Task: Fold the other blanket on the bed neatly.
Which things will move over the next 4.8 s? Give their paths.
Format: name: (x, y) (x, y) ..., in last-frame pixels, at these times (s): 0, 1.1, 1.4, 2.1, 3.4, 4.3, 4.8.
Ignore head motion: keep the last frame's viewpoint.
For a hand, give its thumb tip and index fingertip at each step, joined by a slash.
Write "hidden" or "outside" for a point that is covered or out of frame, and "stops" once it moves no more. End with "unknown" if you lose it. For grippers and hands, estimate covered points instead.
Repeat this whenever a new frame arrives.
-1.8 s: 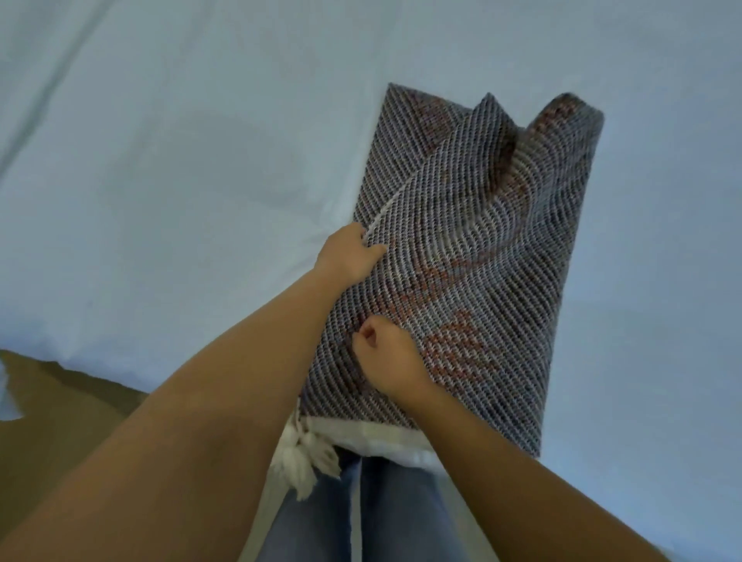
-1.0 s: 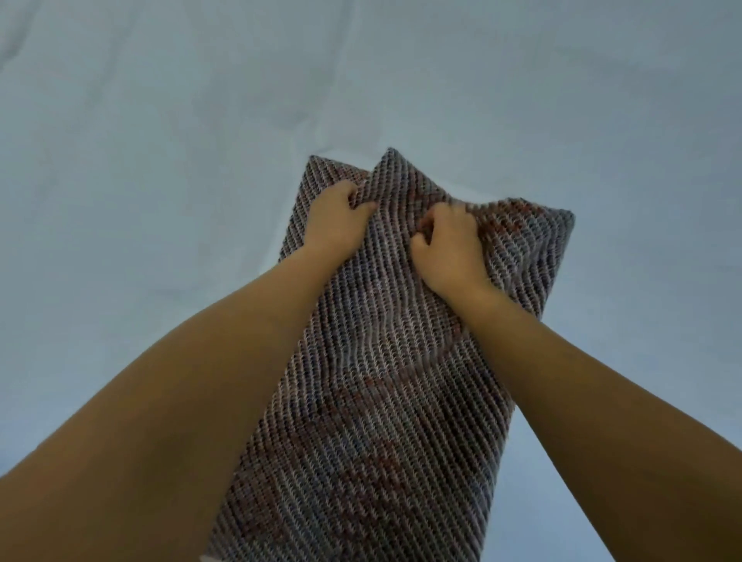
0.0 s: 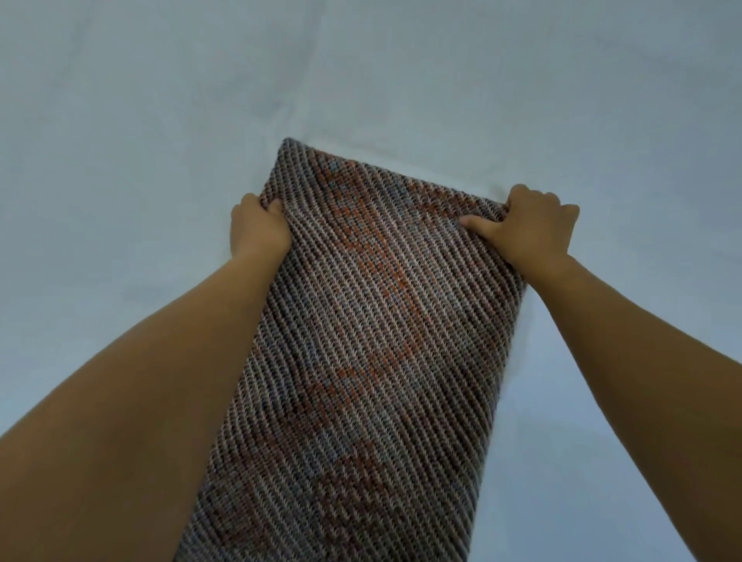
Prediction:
gray and orange woven blanket: (365, 348) (359, 376) (327, 492) (319, 525) (337, 511) (334, 511) (334, 521)
left hand: (269, 195)/(262, 206) (323, 214)/(293, 196) (231, 367)/(166, 352) outside/(218, 559) (397, 505)/(371, 415) (267, 399)/(237, 394) (258, 405)/(255, 390)
right hand: (456, 216)/(510, 222) (493, 242)/(550, 253) (500, 419)/(552, 452) outside (467, 415)/(479, 408) (334, 456)/(360, 407) (271, 462)/(299, 413)

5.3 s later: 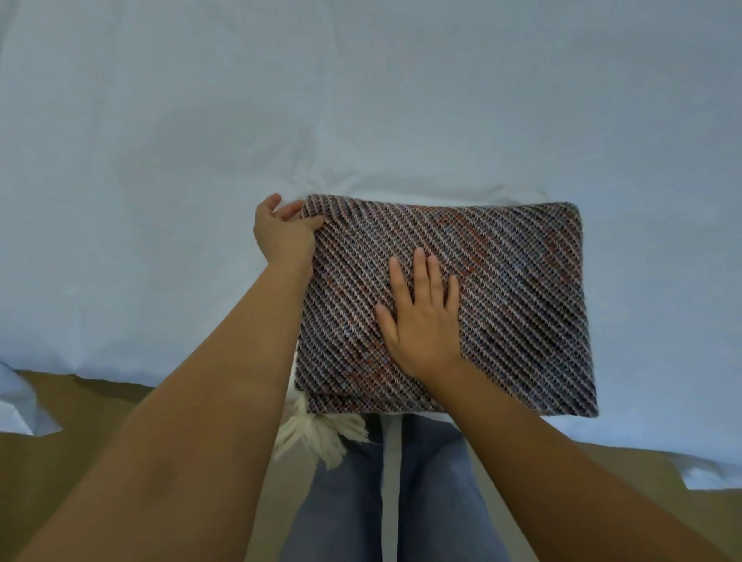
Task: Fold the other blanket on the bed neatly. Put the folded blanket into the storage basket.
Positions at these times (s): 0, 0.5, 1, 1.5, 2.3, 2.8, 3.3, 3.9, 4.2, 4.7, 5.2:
gray and orange woven blanket: (446, 304) (445, 303) (450, 304) (442, 299) (463, 348) outside outside hidden outside outside outside
left hand: (324, 217)/(284, 195) (399, 262)/(383, 215) (414, 257)/(383, 211) (383, 343)/(350, 306) (414, 339)/(386, 315) outside outside unknown
right hand: (379, 301)/(396, 252) (419, 268)/(429, 221) (477, 269)/(506, 224) (470, 345)/(476, 303) (538, 353)/(562, 337) outside unknown

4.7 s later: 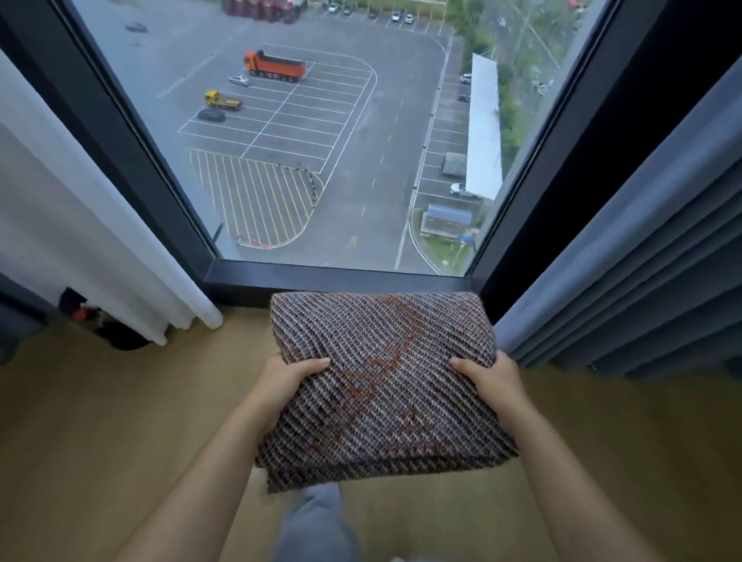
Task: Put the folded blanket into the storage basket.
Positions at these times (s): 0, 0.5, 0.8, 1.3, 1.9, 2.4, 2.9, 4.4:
gray and orange woven blanket: (386, 386) (366, 307) (377, 320) (378, 313) (355, 333) stops
left hand: (331, 357)/(319, 350) (329, 285)/(321, 280) (343, 308)/(334, 304) (351, 307)/(341, 298) (327, 335)/(315, 328) (336, 359)/(335, 325) (337, 362)/(332, 327) (349, 356)/(354, 324)
right hand: (449, 355)/(470, 346) (413, 296)/(432, 299) (413, 317)/(430, 321) (407, 320)/(419, 318) (382, 339)/(393, 335) (363, 359)/(371, 328) (368, 365)/(377, 334) (344, 348)/(351, 329)

